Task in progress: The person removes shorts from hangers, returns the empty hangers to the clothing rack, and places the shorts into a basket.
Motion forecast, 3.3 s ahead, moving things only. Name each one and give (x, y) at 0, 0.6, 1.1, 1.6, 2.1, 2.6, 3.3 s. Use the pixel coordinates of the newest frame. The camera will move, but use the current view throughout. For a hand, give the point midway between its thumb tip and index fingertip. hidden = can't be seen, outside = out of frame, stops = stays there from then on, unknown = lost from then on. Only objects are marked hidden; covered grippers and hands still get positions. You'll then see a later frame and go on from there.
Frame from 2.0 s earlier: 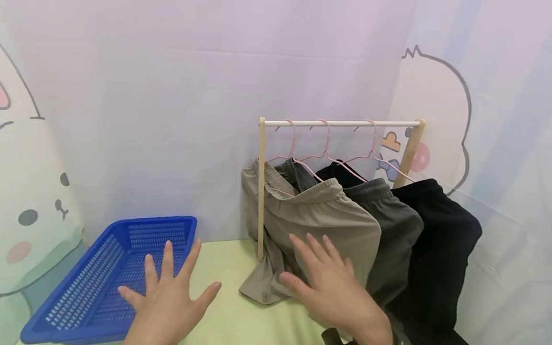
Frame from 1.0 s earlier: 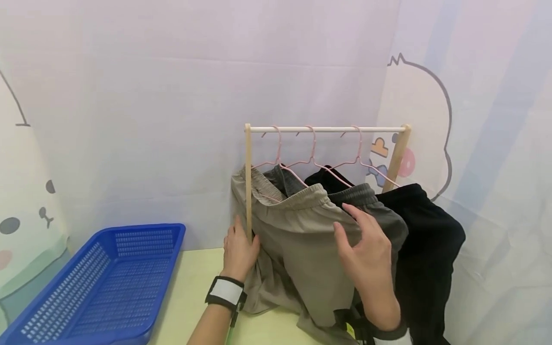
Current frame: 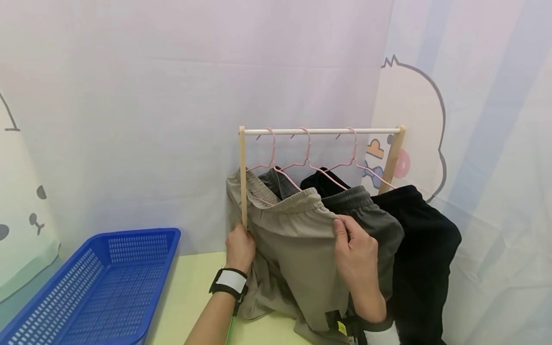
khaki shorts: (293, 254) (293, 255) (292, 255) (291, 253) (296, 253) (307, 255) (338, 265)
pink wire hanger: (273, 172) (274, 172) (275, 171) (276, 165) (280, 163) (290, 162) (337, 167)
right hand: (337, 220) (338, 218) (339, 218) (342, 217) (351, 217) (370, 217) (436, 226)

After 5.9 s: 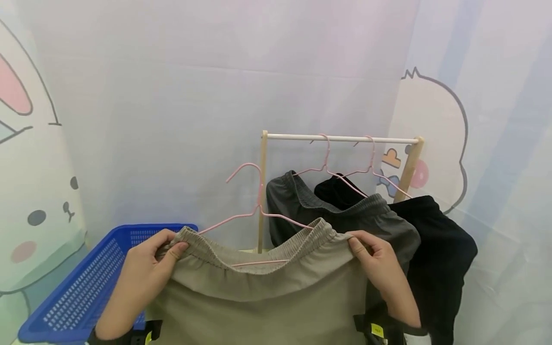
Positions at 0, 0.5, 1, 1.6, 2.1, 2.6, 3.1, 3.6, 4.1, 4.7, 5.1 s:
khaki shorts: (260, 299) (258, 302) (257, 305) (247, 305) (237, 305) (236, 307) (237, 306) (234, 305) (235, 304) (228, 303) (230, 303)
pink wire hanger: (260, 226) (260, 229) (261, 232) (251, 242) (235, 248) (236, 249) (237, 250) (234, 250) (228, 246) (229, 246) (235, 249)
left hand: (191, 244) (193, 246) (198, 248) (224, 247) (228, 246) (228, 246) (228, 248) (225, 248) (220, 247) (222, 249) (227, 252)
right hand: (349, 236) (331, 231) (333, 237) (325, 245) (309, 254) (293, 252) (290, 259) (313, 256) (332, 260) (327, 257) (299, 247)

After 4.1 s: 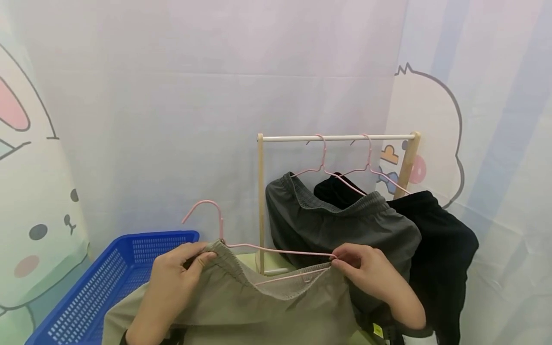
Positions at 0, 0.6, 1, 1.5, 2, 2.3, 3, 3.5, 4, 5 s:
pink wire hanger: (228, 251) (229, 251) (234, 253) (244, 255) (249, 255) (262, 254) (311, 243) (325, 244) (328, 246) (341, 256)
left hand: (220, 252) (222, 254) (226, 257) (235, 260) (238, 258) (236, 258) (233, 257) (226, 263) (225, 260) (219, 256)
right hand: (333, 260) (328, 258) (299, 248) (284, 258) (289, 259) (304, 254) (353, 246) (366, 248) (369, 250) (385, 257)

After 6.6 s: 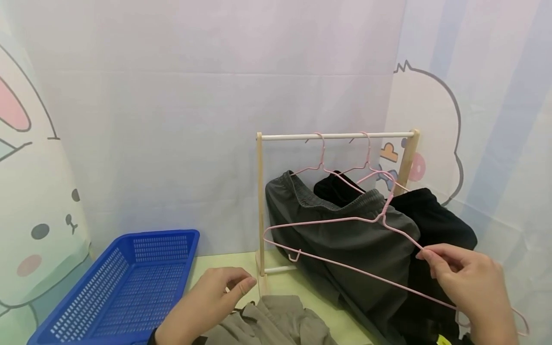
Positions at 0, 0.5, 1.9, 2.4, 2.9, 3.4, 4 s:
pink wire hanger: (377, 239) (378, 237) (375, 233) (342, 203) (308, 177) (293, 182) (292, 182)
left hand: (259, 285) (263, 260) (268, 213) stops
right hand: (425, 252) (425, 252) (421, 248) (387, 221) (343, 185) (321, 186) (321, 192)

